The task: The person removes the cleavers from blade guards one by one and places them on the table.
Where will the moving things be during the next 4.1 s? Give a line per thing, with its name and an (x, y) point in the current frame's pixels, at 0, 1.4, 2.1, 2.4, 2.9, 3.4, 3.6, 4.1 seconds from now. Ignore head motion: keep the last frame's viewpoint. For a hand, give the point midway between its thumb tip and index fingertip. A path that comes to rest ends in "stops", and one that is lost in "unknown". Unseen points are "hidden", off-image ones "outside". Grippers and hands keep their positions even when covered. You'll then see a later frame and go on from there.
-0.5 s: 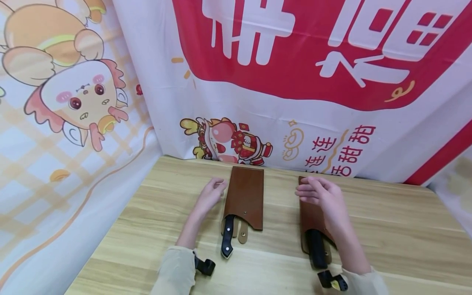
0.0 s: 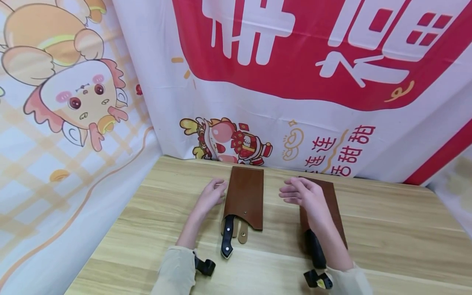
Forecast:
right hand: (285, 180) (260, 190) (251, 196) (249, 199) (245, 202) (242, 206) (240, 208) (237, 212)

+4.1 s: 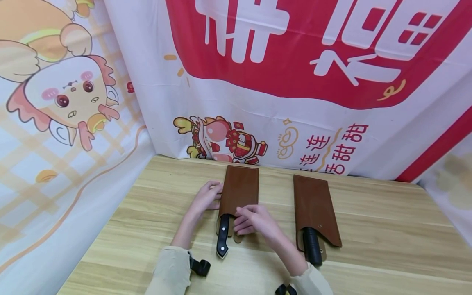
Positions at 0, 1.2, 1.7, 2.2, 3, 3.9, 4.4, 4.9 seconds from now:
brown leather blade guard: (240, 192) (240, 192) (240, 192) (240, 192) (240, 194) (240, 190) (233, 179) (229, 168)
silver cleaver with riveted black handle: (223, 232) (223, 232) (223, 232) (223, 232) (226, 237) (230, 235) (237, 225) (242, 214)
left hand: (219, 184) (219, 184) (218, 184) (218, 185) (222, 191) (221, 189) (215, 180) (211, 174)
right hand: (232, 211) (228, 217) (226, 220) (226, 223) (225, 228) (227, 226) (235, 217) (241, 217)

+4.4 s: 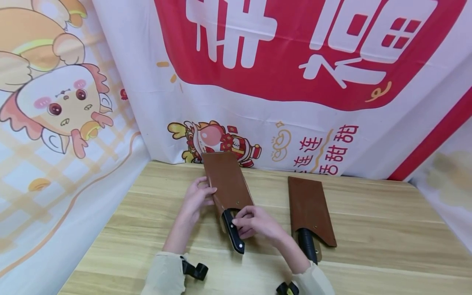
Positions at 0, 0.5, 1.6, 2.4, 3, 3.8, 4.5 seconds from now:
brown leather blade guard: (227, 182) (222, 171) (209, 161) (212, 163) (212, 164) (209, 164) (198, 162)
silver cleaver with riveted black handle: (232, 228) (237, 216) (250, 185) (261, 185) (263, 184) (260, 181) (258, 175)
left hand: (209, 184) (206, 177) (203, 174) (206, 175) (205, 175) (198, 173) (189, 171)
right hand: (230, 220) (236, 220) (259, 186) (269, 184) (273, 183) (279, 181) (291, 177)

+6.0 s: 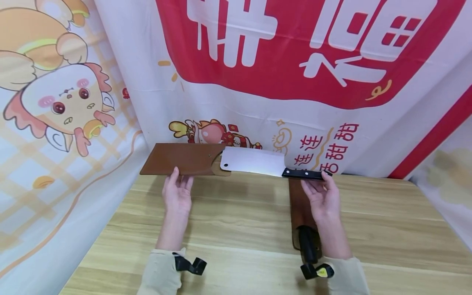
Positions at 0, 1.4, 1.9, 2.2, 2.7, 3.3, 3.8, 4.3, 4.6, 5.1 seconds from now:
brown leather blade guard: (183, 159) (201, 170) (206, 174) (209, 176) (211, 177) (213, 189) stops
silver cleaver with riveted black handle: (267, 164) (263, 164) (262, 166) (255, 167) (258, 180) (260, 192) (256, 195) stops
left hand: (174, 167) (180, 169) (185, 170) (188, 170) (191, 171) (195, 178) (199, 182) (200, 185) (198, 185) (195, 183)
right hand: (317, 170) (306, 175) (296, 180) (277, 189) (256, 206) (253, 211) (250, 216) (247, 218) stops

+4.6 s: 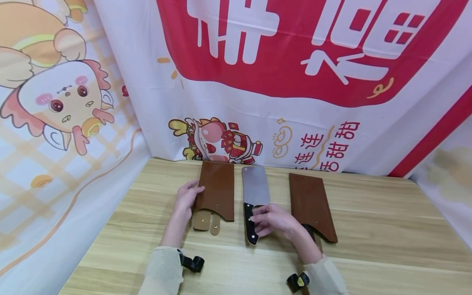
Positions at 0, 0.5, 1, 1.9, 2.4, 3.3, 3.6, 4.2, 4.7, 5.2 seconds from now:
brown leather blade guard: (310, 203) (310, 203) (310, 203) (310, 203) (310, 203) (310, 203) (310, 203) (310, 203) (316, 198) (312, 188)
left hand: (198, 184) (195, 182) (198, 176) (280, 184) (288, 192) (289, 194) (289, 196) (292, 197) (294, 196) (289, 187)
right hand: (247, 215) (246, 215) (275, 207) (320, 214) (317, 215) (312, 223) (310, 231) (307, 237) (306, 236) (308, 229)

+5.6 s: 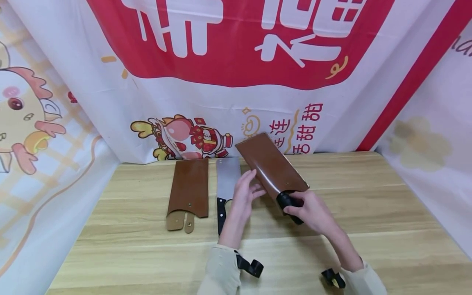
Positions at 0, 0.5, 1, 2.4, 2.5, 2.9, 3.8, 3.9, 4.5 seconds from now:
brown leather blade guard: (271, 167) (261, 163) (255, 162) (258, 162) (258, 161) (259, 159) (235, 153) (231, 154) (226, 155)
black cleaver with round black handle: (290, 206) (300, 187) (303, 179) (305, 175) (306, 175) (307, 173) (300, 164) (298, 164) (290, 168)
left hand: (253, 170) (247, 169) (248, 171) (248, 169) (247, 169) (246, 168) (223, 164) (219, 164) (214, 163)
right hand: (280, 204) (291, 185) (298, 173) (310, 171) (310, 170) (311, 169) (325, 166) (325, 166) (315, 174)

